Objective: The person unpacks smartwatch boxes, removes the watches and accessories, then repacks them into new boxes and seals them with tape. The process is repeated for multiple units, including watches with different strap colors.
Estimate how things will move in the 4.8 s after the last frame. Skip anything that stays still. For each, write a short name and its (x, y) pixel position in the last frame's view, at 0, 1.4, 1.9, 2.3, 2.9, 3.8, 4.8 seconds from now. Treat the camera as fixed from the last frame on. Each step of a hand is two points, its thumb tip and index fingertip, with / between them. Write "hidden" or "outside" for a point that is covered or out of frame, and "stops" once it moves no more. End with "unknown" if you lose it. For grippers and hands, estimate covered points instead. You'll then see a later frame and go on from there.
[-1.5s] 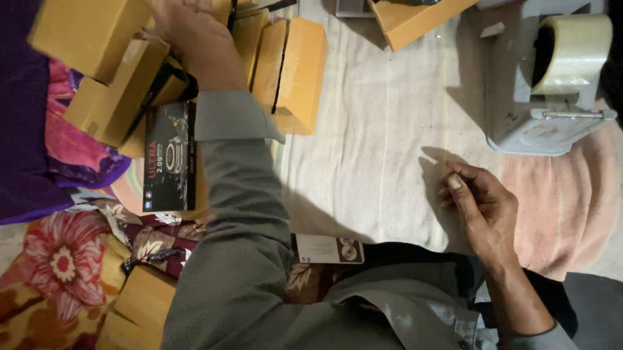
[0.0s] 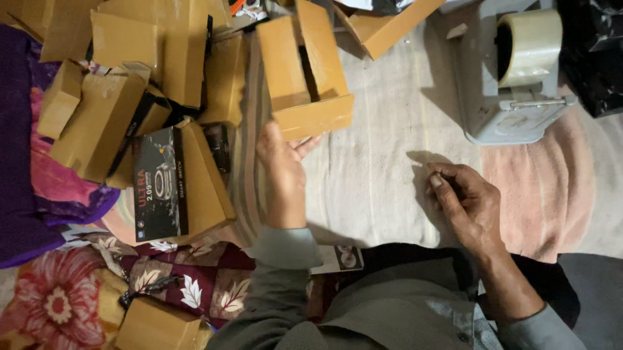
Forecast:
open brown cardboard box with flaps: (305, 73) (288, 53) stops
black ULTRA smartwatch box lid: hidden hidden hidden hidden (400, 126) (393, 106) (343, 117)
white smartwatch box tray: hidden hidden hidden (427, 126) (399, 136) (447, 96) (429, 101)
left hand: (271, 117)/(290, 107) (283, 126)/(275, 113) (419, 151)/(424, 148) (401, 131)/(405, 138) (394, 127)/(389, 136) (405, 111)/(368, 72) (402, 76)/(407, 73)
right hand: (436, 182)/(432, 171) (611, 95)/(599, 94) outside (485, 162)/(429, 165) (400, 170)/(420, 149) (455, 155)/(462, 123) (498, 143)/(463, 130)

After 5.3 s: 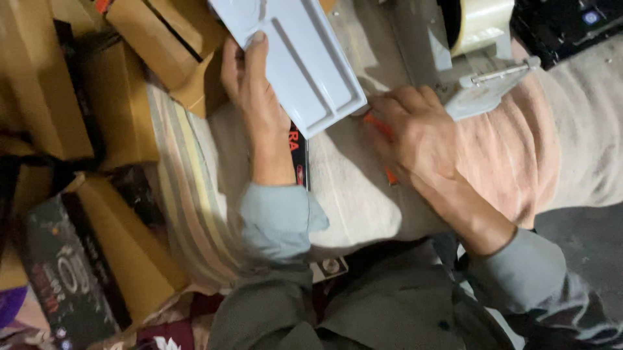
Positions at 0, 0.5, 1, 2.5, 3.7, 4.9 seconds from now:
white smartwatch box tray: (290, 53) (279, 56) (379, 36) (345, 45) (377, 56) (325, 52)
smartwatch body: hidden (391, 99) (470, 108) (436, 132) outside (285, 3)
white charging cable with round puck: hidden hidden (403, 128) (403, 128) hidden (406, 77)
left hand: (255, 37)/(258, 21) (240, 42)/(247, 34) (342, 7)/outside (318, 12)/outside (348, 41)/outside (263, 22)/(283, 12)
right hand: (372, 128)/(374, 103) (378, 113)/(429, 42) (466, 123)/(533, 45) (482, 82)/(405, 125) (359, 15)/(365, 2) (360, 84)/(378, 66)

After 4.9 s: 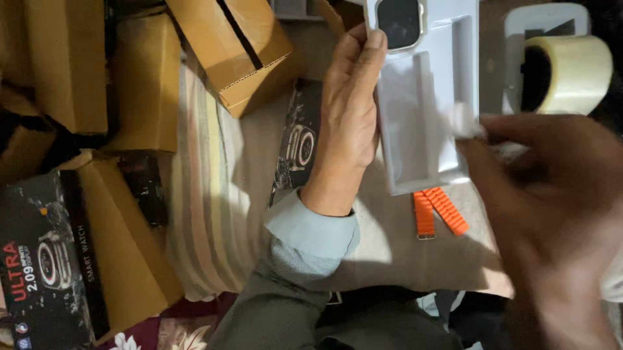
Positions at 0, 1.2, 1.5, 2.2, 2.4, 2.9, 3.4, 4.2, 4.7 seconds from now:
white smartwatch box tray: (426, 89) (432, 91) (392, 121) (412, 93) (409, 96) (396, 99) (394, 107) (421, 99) (459, 119)
smartwatch body: (399, 22) (399, 22) (395, 23) (387, 26) (386, 26) (366, 25) (380, 26) (404, 29) (441, 42)
white charging cable with round puck: (465, 124) (412, 116) (370, 127) (385, 138) (384, 139) (372, 136) (373, 133) (395, 146) (425, 158)
orange watch strap without buckle: (447, 211) (447, 211) (447, 211) (449, 118) (432, 114) (415, 107) (418, 110) (437, 116) (471, 134)
orange watch strap with buckle: (423, 215) (423, 215) (423, 215) (423, 215) (423, 215) (423, 215) (421, 201) (442, 123) (470, 141)
left hand: (372, 37)/(390, 30) (365, 38)/(379, 39) (322, 62)/(329, 68) (360, 33)/(371, 14) (362, 23)/(372, 4) (340, 34)/(348, 22) (338, 39)/(342, 47) (378, 42)/(381, 25) (411, 52)/(411, 34)
right hand: (471, 142)/(496, 128) (458, 134)/(472, 136) (442, 193)/(460, 179) (466, 120)/(481, 107) (446, 97)/(462, 88) (472, 146)/(476, 151) (425, 211)/(440, 201) (464, 121)/(476, 124) (467, 171)/(471, 168)

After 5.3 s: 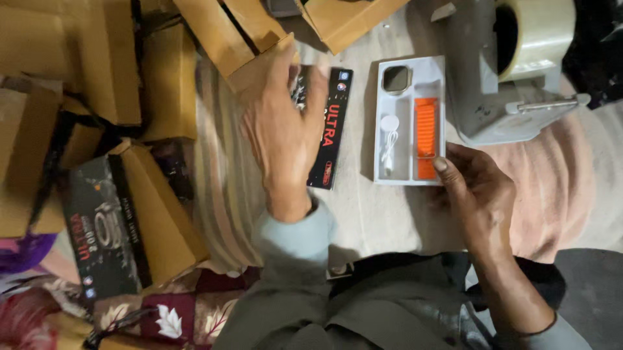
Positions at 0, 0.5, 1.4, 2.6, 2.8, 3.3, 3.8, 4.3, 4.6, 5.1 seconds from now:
black ULTRA smartwatch box lid: (319, 126) (302, 114) (419, 114) (446, 110) (448, 128) (432, 137) (448, 137) (455, 146) (465, 143) (471, 139)
left hand: (326, 80)/(296, 51) (275, 138)/(304, 119) (409, 131)/(378, 108) (420, 147)/(439, 75) (420, 160)/(426, 94) (396, 124)/(378, 110) (393, 122)/(384, 102) (400, 133)/(384, 115) (402, 128)/(384, 111) (399, 128)/(382, 110)
right hand: (440, 163)/(451, 152) (450, 180)/(451, 175) (454, 195)/(462, 150) (450, 198)/(486, 142) (458, 190)/(482, 144) (443, 188)/(452, 152) (442, 179)/(440, 160) (446, 177)/(441, 161) (443, 182)/(443, 159) (457, 172)/(461, 147)

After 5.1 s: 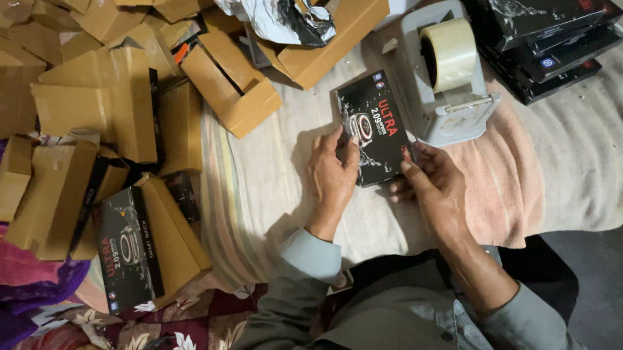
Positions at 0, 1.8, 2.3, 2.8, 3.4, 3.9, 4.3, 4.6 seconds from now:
black ULTRA smartwatch box lid: (375, 128) (372, 88) (372, 88) (372, 88) (372, 88) (372, 88) (355, 114) (506, 110)
brown cardboard mailer box: hidden hidden (393, 98) (419, 139) (404, 152) (310, 174) (316, 185) (340, 162)
left hand: (354, 140)/(341, 129) outside (374, 155)/(350, 121) (408, 162)/(381, 107) (416, 111)/(434, 88) (277, 121)/(299, 136) (283, 134)/(305, 142) (335, 81)/(351, 113)
right hand: (403, 168)/(408, 150) (408, 171)/(420, 147) (447, 205)/(476, 136) (460, 153)/(492, 122) (470, 128)/(449, 140) (383, 133)/(383, 107) (366, 98)/(389, 64) (514, 96)/(543, 74)

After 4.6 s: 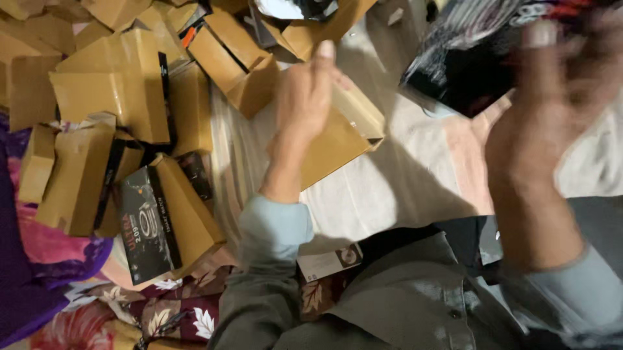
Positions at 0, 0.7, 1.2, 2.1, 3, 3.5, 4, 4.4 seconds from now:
black ULTRA smartwatch box lid: (492, 44) (544, 49) (437, 69) (439, 92) (418, 99) hidden hidden hidden
brown cardboard mailer box: (336, 136) (380, 121) (383, 111) (394, 103) (383, 107) stops
left hand: (325, 49)/(344, 85) (421, 25)/(392, 63) (412, 15)/(410, 41) (411, 146)/(403, 66) (415, 142)/(402, 75) (415, 138)/(403, 74) (421, 139)/(392, 52) (423, 139)/(415, 69)
right hand: (509, 49)/(537, 22) (502, 88)/outside (384, 137)/(422, 94) (456, 108)/(433, 80) (473, 113)/(458, 113) (446, 119)/(447, 121) stops

